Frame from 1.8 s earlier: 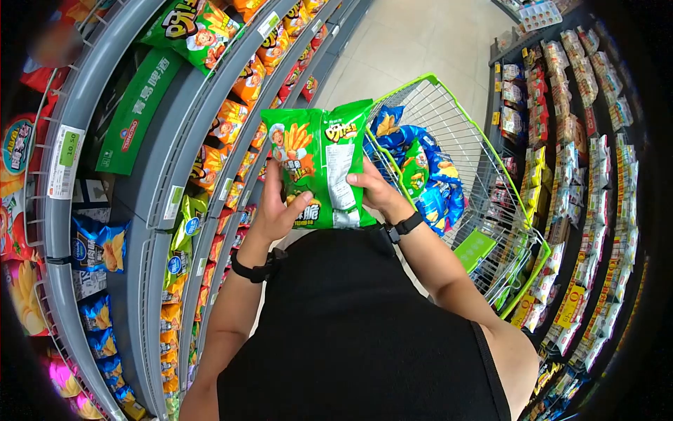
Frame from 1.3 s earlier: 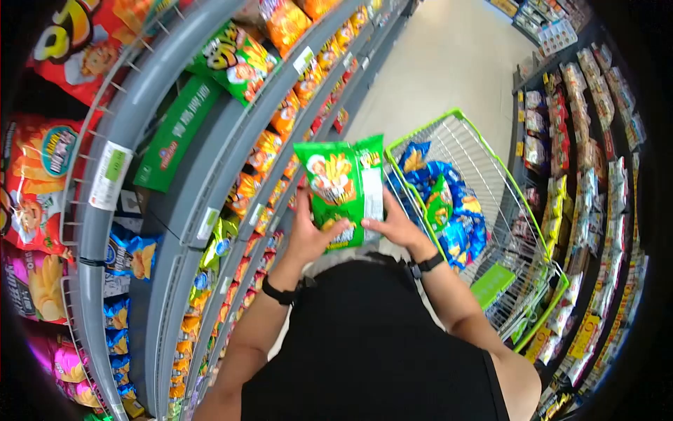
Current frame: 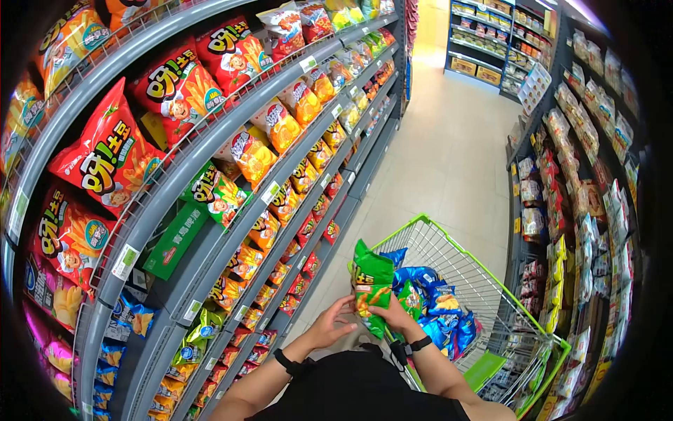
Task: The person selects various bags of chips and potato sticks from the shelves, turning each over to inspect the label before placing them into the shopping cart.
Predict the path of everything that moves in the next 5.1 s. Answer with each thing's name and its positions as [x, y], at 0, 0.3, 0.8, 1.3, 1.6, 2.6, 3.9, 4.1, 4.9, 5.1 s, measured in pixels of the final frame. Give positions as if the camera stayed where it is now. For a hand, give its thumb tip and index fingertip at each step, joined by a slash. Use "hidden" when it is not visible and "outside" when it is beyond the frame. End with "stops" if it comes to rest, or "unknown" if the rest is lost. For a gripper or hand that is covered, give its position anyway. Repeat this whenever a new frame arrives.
green potato stick bag: [371, 286] [391, 271] [409, 259] [399, 254] [409, 239] stops
green potato stick bag: [216, 193] [216, 193] [216, 193] [216, 193] [223, 200] [200, 217] [162, 281] stops
green-trimmed wire shopping cart: [463, 310] [463, 310] [463, 310] [463, 310] [463, 310] [439, 259] [446, 252] [446, 253] [454, 272] [460, 273]
left hand: [356, 328]/[354, 297] [372, 326]/[371, 300] [313, 278]/[306, 261] [220, 211]/[197, 209] [222, 206]/[198, 208] [205, 230]/[188, 228] [166, 296]/[154, 289] [166, 296]/[154, 290] [225, 240]/[212, 234] [250, 217]/[246, 213]
right hand: [367, 309]/[372, 287] [386, 295]/[402, 273] [402, 272]/[424, 265] [363, 263]/[384, 246] [350, 272]/[366, 253] [363, 266]/[372, 250] [368, 262]/[377, 245] [369, 263]/[378, 246] [372, 271]/[380, 249] [377, 278]/[383, 256]

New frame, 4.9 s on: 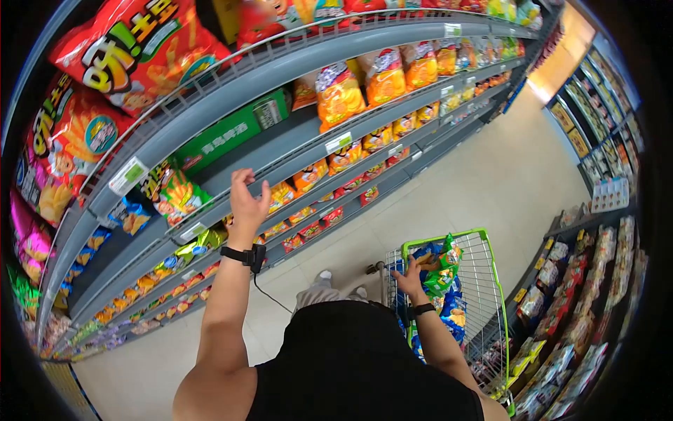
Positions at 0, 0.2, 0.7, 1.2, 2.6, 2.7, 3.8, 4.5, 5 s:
orange and white chip bag: [384, 76] [384, 76] [384, 76] [384, 76] [384, 76] [384, 76] [393, 72] [431, 107] [460, 131]
green-trimmed wire shopping cart: [454, 314] [459, 318] [457, 334] [459, 334] [490, 274] [492, 261] hidden hidden hidden
left hand: [264, 182]/[251, 171] [306, 169]/[303, 164] [323, 123]/[332, 93] [336, 137]/[336, 109] [406, 89]/[387, 69] [405, 87]/[376, 70] [397, 84]/[370, 72] [441, 133]/[412, 107] [467, 149]/[446, 117]
right hand: [392, 274]/[411, 256] [393, 283]/[410, 264] [390, 289]/[410, 272] [391, 282]/[412, 268] [431, 238]/[452, 217] [435, 234]/[454, 211] [428, 189]/[433, 166] [441, 185]/[444, 168] [479, 130]/[457, 135]

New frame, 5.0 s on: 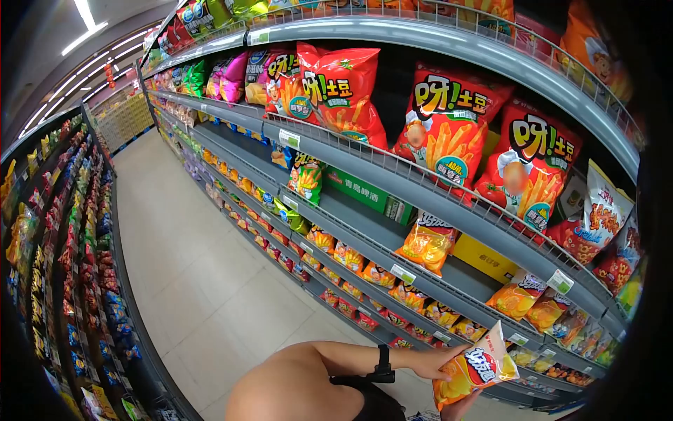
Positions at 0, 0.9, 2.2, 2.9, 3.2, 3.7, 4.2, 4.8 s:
orange and white chip bag: [473, 368] [454, 384] [483, 406] outside outside outside outside outside
left hand: [449, 379]/[472, 344] [441, 387]/[463, 362] [452, 404]/[476, 384] outside outside outside outside outside
right hand: [482, 385]/[469, 370] [454, 397]/[452, 388] [446, 411]/[442, 410] outside outside outside outside outside

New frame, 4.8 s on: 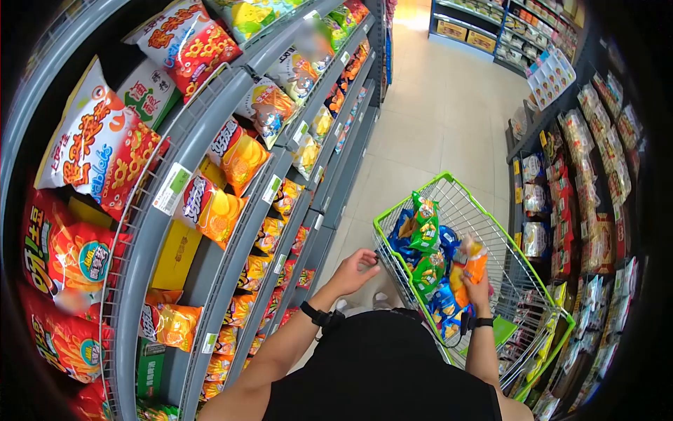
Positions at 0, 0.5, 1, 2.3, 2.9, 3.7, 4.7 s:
orange and white chip bag: [470, 268] [434, 295] [426, 318] [426, 318] [426, 318] [426, 318] hidden
orange and white chip bag: [211, 208] [211, 208] [211, 208] [234, 216] [333, 267] [378, 241] [368, 241]
left hand: [378, 270]/[375, 256] [353, 266]/[350, 257] [212, 230]/[192, 237] [242, 248]/[223, 232] [319, 302]/[309, 268] [367, 274]/[351, 256] [360, 272]/[343, 260]
right hand: [463, 276]/[474, 265] [430, 300]/[437, 293] [458, 265]/[477, 262] [361, 267]/[363, 265] [344, 287]/[336, 273] [394, 259]/[377, 252] [385, 253]/[369, 259]

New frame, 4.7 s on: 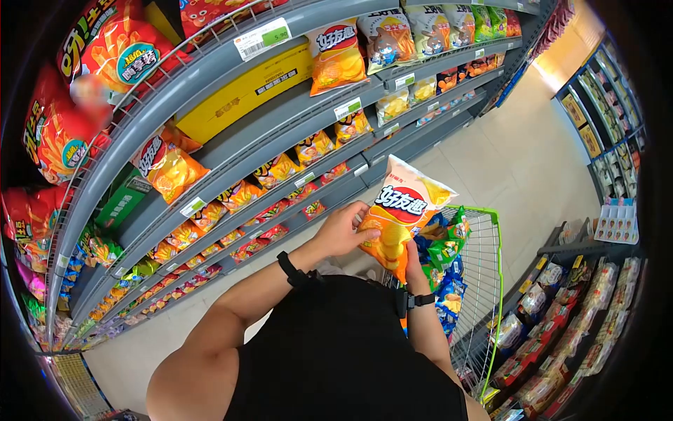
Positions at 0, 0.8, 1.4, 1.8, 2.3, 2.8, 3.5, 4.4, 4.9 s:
orange and white chip bag: [402, 214] [396, 205] [391, 203] [384, 209] [388, 206] [383, 205] [380, 201] [371, 201] [373, 192]
left hand: [379, 235]/[370, 213] [371, 229]/[359, 212] [363, 228]/[353, 209] [364, 229]/[353, 210] [362, 224]/[352, 208] [364, 229]/[350, 209] [360, 216]/[348, 200] [355, 205]/[346, 189] [348, 202]/[337, 193]

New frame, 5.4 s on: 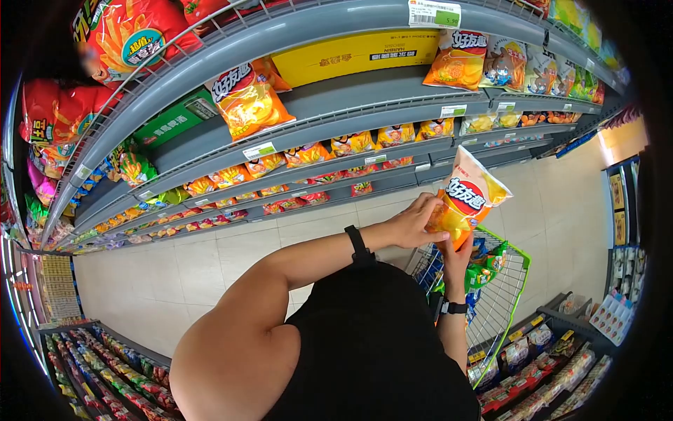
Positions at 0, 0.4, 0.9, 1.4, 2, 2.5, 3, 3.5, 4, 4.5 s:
orange and white chip bag: hidden [432, 329] [432, 329] [432, 329] [432, 329] [432, 329] [432, 329] [432, 329] [428, 324] [478, 324]
orange and white chip bag: [466, 197] [444, 203] [451, 227] [461, 228] [474, 217] [453, 166] [396, 64] [389, 54] [391, 59] [398, 61]
left hand: [444, 237]/[439, 202] [439, 230]/[435, 195] [433, 246]/[447, 222] [434, 232]/[437, 210] [442, 268]/[458, 213] [441, 196]/[440, 165] [386, 48]/[382, 52] [389, 62]/[381, 53] [385, 65]/[357, 46] [427, 182]/[425, 176]
right hand: [447, 235]/[461, 221] [439, 243]/[446, 225] [455, 249]/[454, 227] [449, 252]/[454, 238] [445, 251]/[472, 227] [457, 283]/[460, 230] [458, 277]/[458, 255] [498, 333]/[496, 328] [429, 315]/[437, 314] [481, 329]/[488, 322]

